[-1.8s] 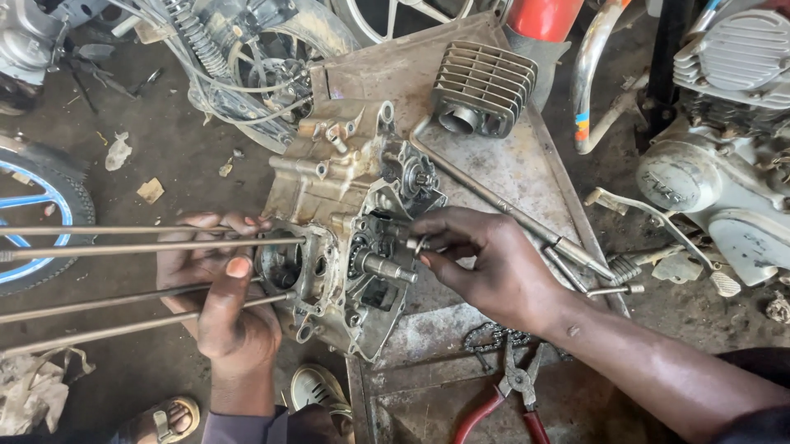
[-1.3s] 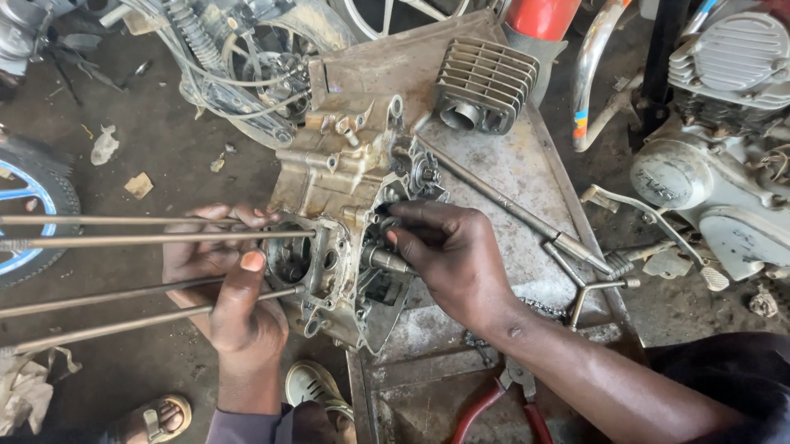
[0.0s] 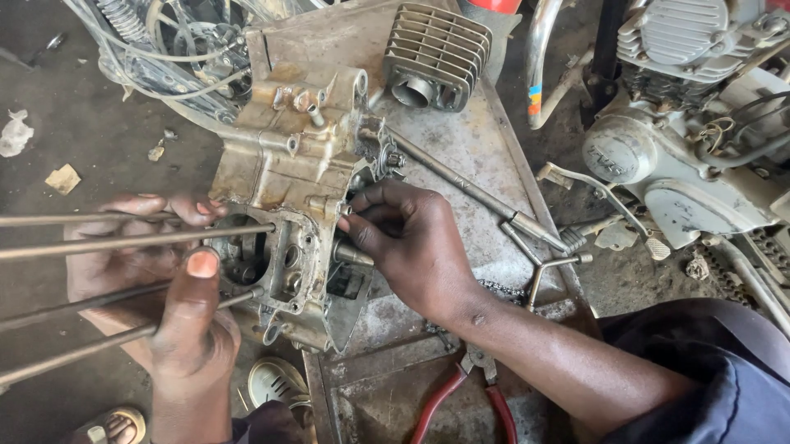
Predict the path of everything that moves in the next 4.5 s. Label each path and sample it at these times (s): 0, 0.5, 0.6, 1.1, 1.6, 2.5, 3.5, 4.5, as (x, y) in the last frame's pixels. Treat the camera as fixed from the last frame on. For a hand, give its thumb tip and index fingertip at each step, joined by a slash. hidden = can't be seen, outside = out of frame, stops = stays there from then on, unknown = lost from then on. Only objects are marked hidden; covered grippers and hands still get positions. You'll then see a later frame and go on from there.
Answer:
engine crankcase with long studs: (300, 207) (299, 197) (299, 194) (306, 194) (309, 199) (306, 201) (311, 194) (308, 193)
small bolt with washer: (346, 211) (350, 209) (352, 202) (357, 181) (342, 184) (336, 192) (339, 189) (341, 186)
left hand: (205, 253)/(152, 219) (211, 245)/(144, 210) (218, 246)/(145, 228) (244, 246)/(151, 222) (213, 262)/(143, 254) (201, 271)/(150, 258) (205, 264)/(152, 260) (204, 261)/(151, 255)
right hand: (334, 226)/(342, 220) (345, 221)/(343, 209) (347, 217)/(346, 208) (348, 199)/(354, 209) (351, 195)/(341, 183) (339, 197)/(350, 212) (344, 184)/(353, 215) (358, 193)/(345, 182)

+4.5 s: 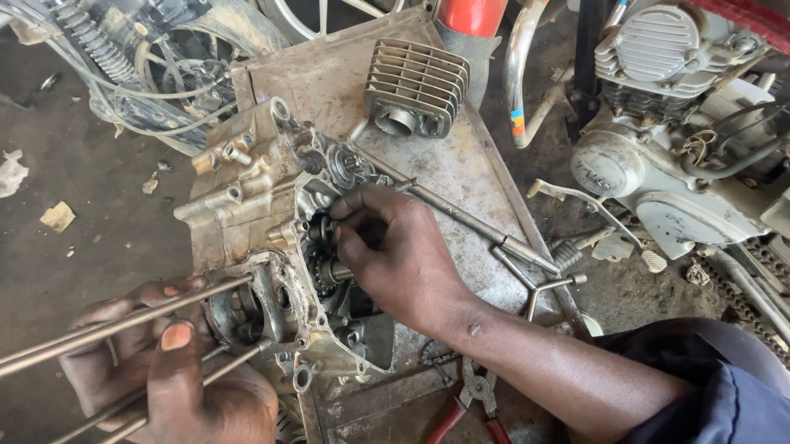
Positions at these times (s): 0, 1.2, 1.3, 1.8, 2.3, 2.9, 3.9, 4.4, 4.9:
engine crankcase with long studs: (290, 242) (290, 251) (289, 252) (287, 254) (287, 252) (288, 250) (291, 251) (278, 255) (284, 255)
Y-shaped socket wrench: (535, 289) (535, 289) (535, 289) (535, 289) (535, 289) (535, 289) (535, 289) (525, 303) (514, 313)
small bolt with washer: (326, 228) (327, 233) (328, 232) hidden hidden hidden (328, 238) (315, 242) (325, 244)
left hand: (182, 324)/(128, 321) (182, 332)/(128, 328) (182, 334)/(127, 327) (183, 334)/(128, 324) (190, 337)/(133, 324) (190, 334)/(130, 322) (186, 336)/(128, 320) (163, 342)/(114, 332) (176, 337)/(112, 322)
right hand: (344, 233)/(330, 223) (343, 241)/(341, 249) (343, 240)/(341, 244) (331, 223)/(364, 263) (325, 224)/(366, 264) (333, 242)/(348, 256) (373, 226)/(382, 259) (537, 294)/(487, 292) (549, 319)/(498, 313)

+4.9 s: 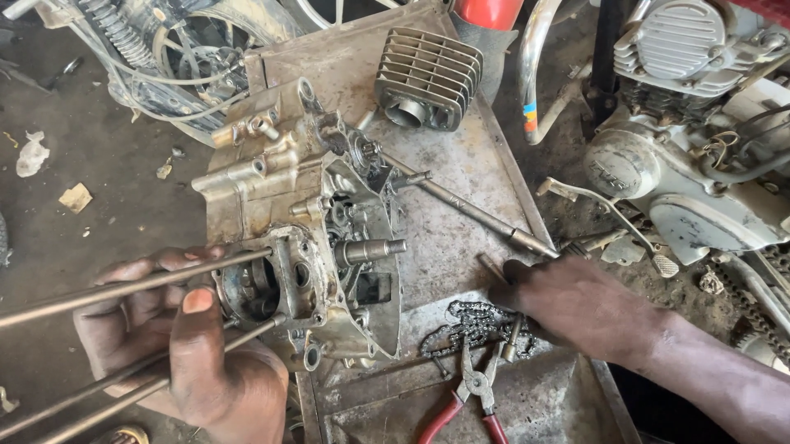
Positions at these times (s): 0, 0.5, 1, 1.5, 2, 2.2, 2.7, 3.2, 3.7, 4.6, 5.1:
Y-shaped socket wrench: (525, 300) (471, 196) (445, 171) (428, 182) (421, 201) (428, 209) (431, 206) (422, 201) (419, 205) (416, 203) (422, 206)
left hand: (196, 295)/(136, 277) (216, 293)/(146, 272) (209, 297)/(144, 275) (220, 295)/(146, 278) (205, 303)/(138, 284) (211, 298)/(143, 280) (205, 296)/(140, 276) (198, 305)/(134, 285) (189, 314)/(123, 288) (179, 313)/(122, 291) (177, 310)/(122, 291)
right hand: (560, 309)/(508, 300) (468, 207)/(448, 201) (445, 182)/(425, 164) (428, 199)/(412, 192) (425, 218)/(411, 202) (418, 204)/(432, 251) (429, 219)/(423, 207) (427, 222)/(411, 199) (410, 200)/(425, 249) (410, 225)/(398, 197) (411, 208)/(422, 242)

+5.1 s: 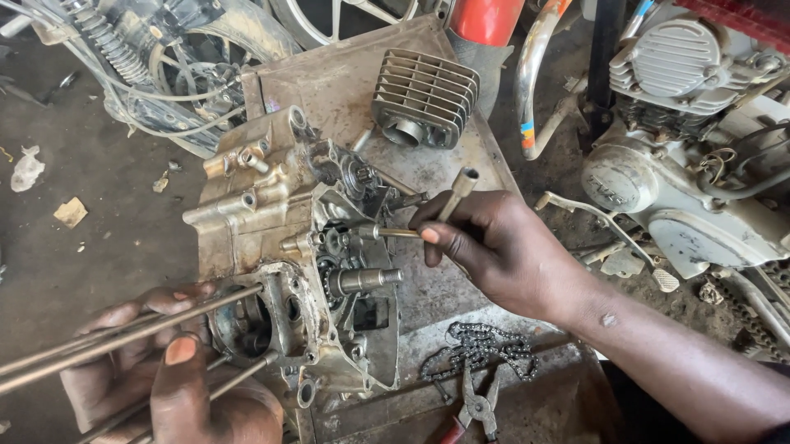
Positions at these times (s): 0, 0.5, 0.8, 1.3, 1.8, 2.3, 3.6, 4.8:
Y-shaped socket wrench: (433, 233) (433, 223) (423, 230) (425, 243) (440, 240) (427, 240) (429, 240) (419, 242)
right hand: (420, 232)/(430, 263) (432, 235)/(411, 214) (477, 243)/(408, 224) (416, 235)/(426, 283) (433, 255)/(416, 260) (483, 267)/(398, 235) (419, 247)/(425, 276) (415, 246)/(413, 254)

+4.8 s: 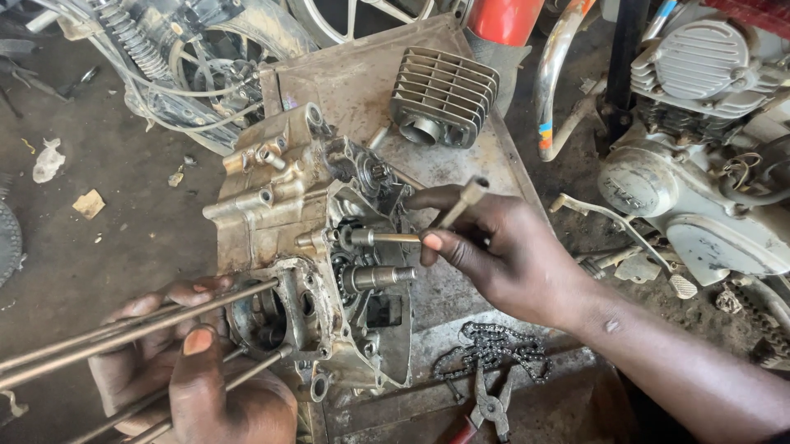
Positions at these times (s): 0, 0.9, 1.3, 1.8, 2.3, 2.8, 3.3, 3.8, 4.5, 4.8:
Y-shaped socket wrench: (432, 238) (430, 233) (431, 232) (436, 231) (433, 231) (444, 221) (439, 226) (436, 232) (440, 241) (431, 233)
right hand: (428, 242)/(426, 251) (450, 235)/(403, 228) (427, 227)/(407, 228) (434, 241)/(418, 230) (428, 235)/(420, 237) (445, 198)/(453, 239) (442, 236)/(427, 236) (437, 230)/(419, 214) (438, 255)/(424, 244) (451, 252)/(411, 229)

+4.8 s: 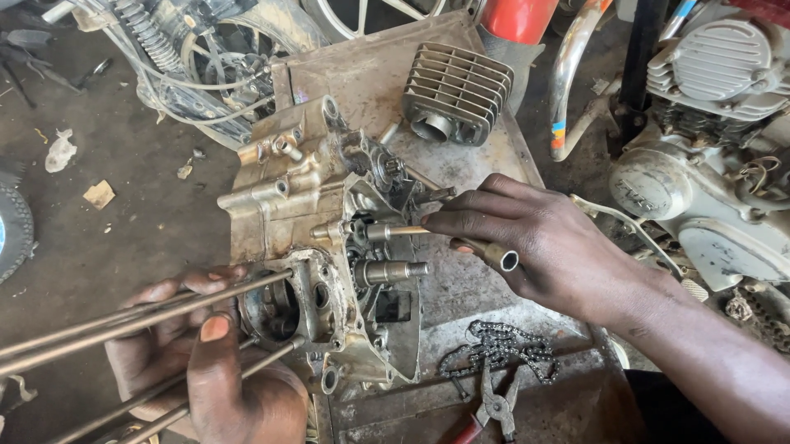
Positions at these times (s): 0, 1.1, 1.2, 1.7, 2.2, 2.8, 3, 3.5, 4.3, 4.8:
left hand: (217, 319)/(167, 301) (218, 320)/(164, 298) (216, 321)/(164, 298) (217, 319)/(167, 299) (216, 322)/(165, 300) (216, 320)/(164, 302) (216, 319)/(166, 303) (213, 317)/(165, 297) (210, 321)/(162, 292) (224, 316)/(177, 288)
right hand: (465, 249)/(425, 225) (446, 238)/(427, 227) (445, 236)/(430, 224) (463, 232)/(419, 218) (446, 239)/(438, 254) (447, 245)/(427, 209) (445, 234)/(433, 245) (443, 207)/(455, 255) (435, 235)/(435, 268) (453, 227)/(450, 252)

